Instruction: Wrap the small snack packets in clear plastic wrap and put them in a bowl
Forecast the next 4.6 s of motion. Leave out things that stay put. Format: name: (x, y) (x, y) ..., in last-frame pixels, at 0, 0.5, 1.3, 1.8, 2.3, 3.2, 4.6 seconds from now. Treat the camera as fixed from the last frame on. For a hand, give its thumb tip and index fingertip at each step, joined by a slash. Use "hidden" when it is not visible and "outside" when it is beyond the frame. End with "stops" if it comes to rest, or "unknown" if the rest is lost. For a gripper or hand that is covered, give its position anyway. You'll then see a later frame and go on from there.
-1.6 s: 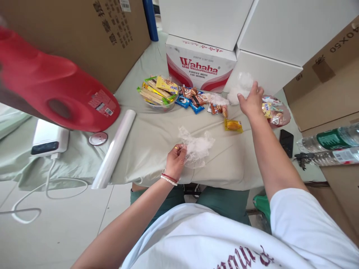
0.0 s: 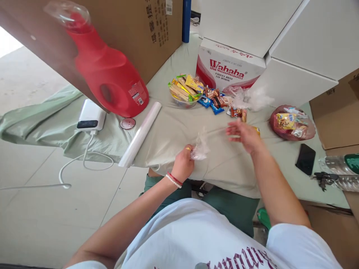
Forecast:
clear plastic wrap sheet: (200, 148) (215, 159) (216, 161) (216, 163) (213, 158) (237, 140) (217, 148)
left hand: (190, 162)/(196, 154) (203, 162)/(202, 150) (207, 151)/(201, 153) (208, 151)/(204, 155) (199, 143)/(193, 147) (206, 124)/(204, 121) (199, 124)/(196, 130)
right hand: (236, 119)/(232, 122) (229, 151)/(227, 153) (235, 154)/(232, 157) (230, 164)/(220, 150) (235, 166)/(232, 160) (260, 171)/(255, 169) (202, 183)/(196, 181)

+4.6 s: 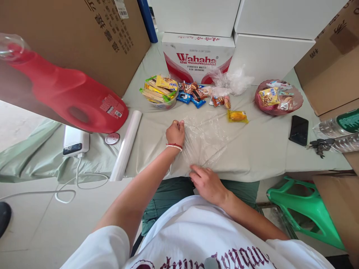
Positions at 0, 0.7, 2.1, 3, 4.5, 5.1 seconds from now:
clear plastic wrap sheet: (205, 140) (202, 138) (201, 137) (198, 143) (197, 140) (201, 137)
blue snack packets: (191, 100) (191, 100) (191, 100) (191, 95) (184, 98) (206, 145)
left hand: (183, 121)/(181, 128) (187, 122)/(186, 117) (176, 133)/(182, 132) (182, 144)/(185, 133) (182, 143)/(184, 133) (186, 148)/(187, 137)
right hand: (195, 178)/(190, 177) (207, 160)/(204, 149) (191, 172)/(183, 160) (193, 104)/(196, 98) (186, 104)/(188, 96) (210, 152)/(207, 141)

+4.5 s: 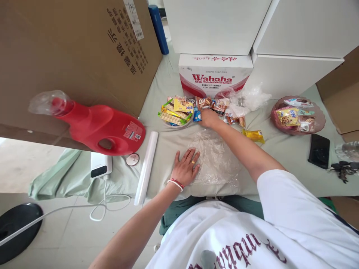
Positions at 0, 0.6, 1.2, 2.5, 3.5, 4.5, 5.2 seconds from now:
blue snack packets: (198, 116) (222, 167) (217, 165) (229, 158) (217, 164) (215, 162) (218, 163)
left hand: (198, 165)/(200, 153) (203, 171)/(203, 158) (201, 172)/(202, 160) unknown
right hand: (201, 122)/(202, 114) (226, 174)/(222, 161) (221, 171)/(216, 158) (230, 164)/(231, 156) (235, 185)/(230, 184) (221, 155)/(220, 158) (214, 144)/(216, 136)

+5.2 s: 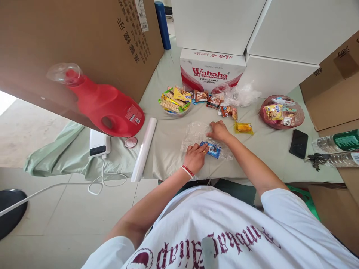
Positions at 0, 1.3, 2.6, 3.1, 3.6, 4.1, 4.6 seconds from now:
clear plastic wrap sheet: (206, 142) (209, 148) (217, 152) (208, 147) (204, 143) (273, 120) (297, 110)
blue snack packets: (211, 149) (208, 148) (211, 149) (207, 146) (204, 143) (272, 120) (297, 110)
left hand: (204, 153)/(211, 148) (196, 143)/(190, 139) (208, 159)/(216, 152) (209, 160)/(215, 154) (187, 161)/(192, 158) (190, 160)/(193, 156) (190, 159)/(193, 155)
right hand: (208, 133)/(210, 127) (204, 158)/(201, 157) (233, 150)/(234, 148) (214, 147)/(212, 149) (197, 150)/(203, 144) (281, 123)/(281, 120) (300, 108)/(296, 107)

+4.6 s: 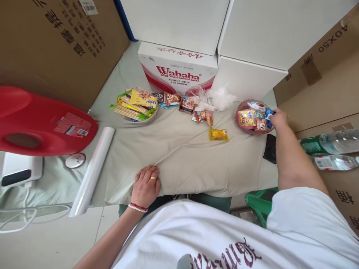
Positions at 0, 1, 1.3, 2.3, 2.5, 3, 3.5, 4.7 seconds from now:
clear plastic wrap sheet: (207, 100) (207, 109) (200, 159) (180, 176) (180, 178) (181, 179) (177, 181) (175, 170)
left hand: (156, 177)/(161, 172) (156, 180)/(160, 174) (166, 179)/(165, 173) unknown
right hand: (272, 114)/(269, 113) (207, 109)/(209, 108) (204, 153)/(211, 154) (184, 170)/(188, 168) (192, 170)/(195, 169) (193, 174)/(192, 168) (190, 171)/(182, 173) (194, 164)/(195, 162)

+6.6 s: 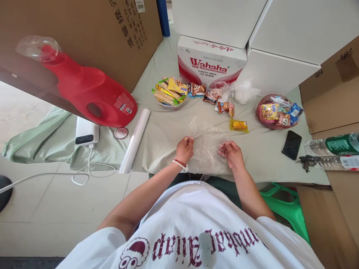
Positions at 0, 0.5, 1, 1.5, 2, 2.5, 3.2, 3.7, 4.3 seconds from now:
clear plastic wrap sheet: (208, 145) (211, 151) (204, 148) (211, 147) (211, 146) (214, 143) (208, 146) (209, 147) (213, 150)
brown snack packet: (197, 90) (197, 90) (197, 90) (197, 90) (197, 88) (225, 94) (209, 143) (226, 143) (212, 140)
left hand: (195, 136)/(192, 143) (199, 154)/(196, 152) (176, 147)/(173, 151) (196, 142)/(199, 131) (197, 142)/(199, 131) (197, 143)/(199, 130) (200, 148)/(198, 128) (198, 151)/(197, 130) (197, 168)/(199, 161)
right hand: (224, 141)/(224, 144) (227, 133)/(228, 137) (227, 132)/(228, 137) (231, 129)/(232, 132) (198, 89)/(197, 83) (225, 92)/(222, 87) (210, 148)/(208, 135) (230, 151)/(226, 137) (228, 163)/(226, 152)

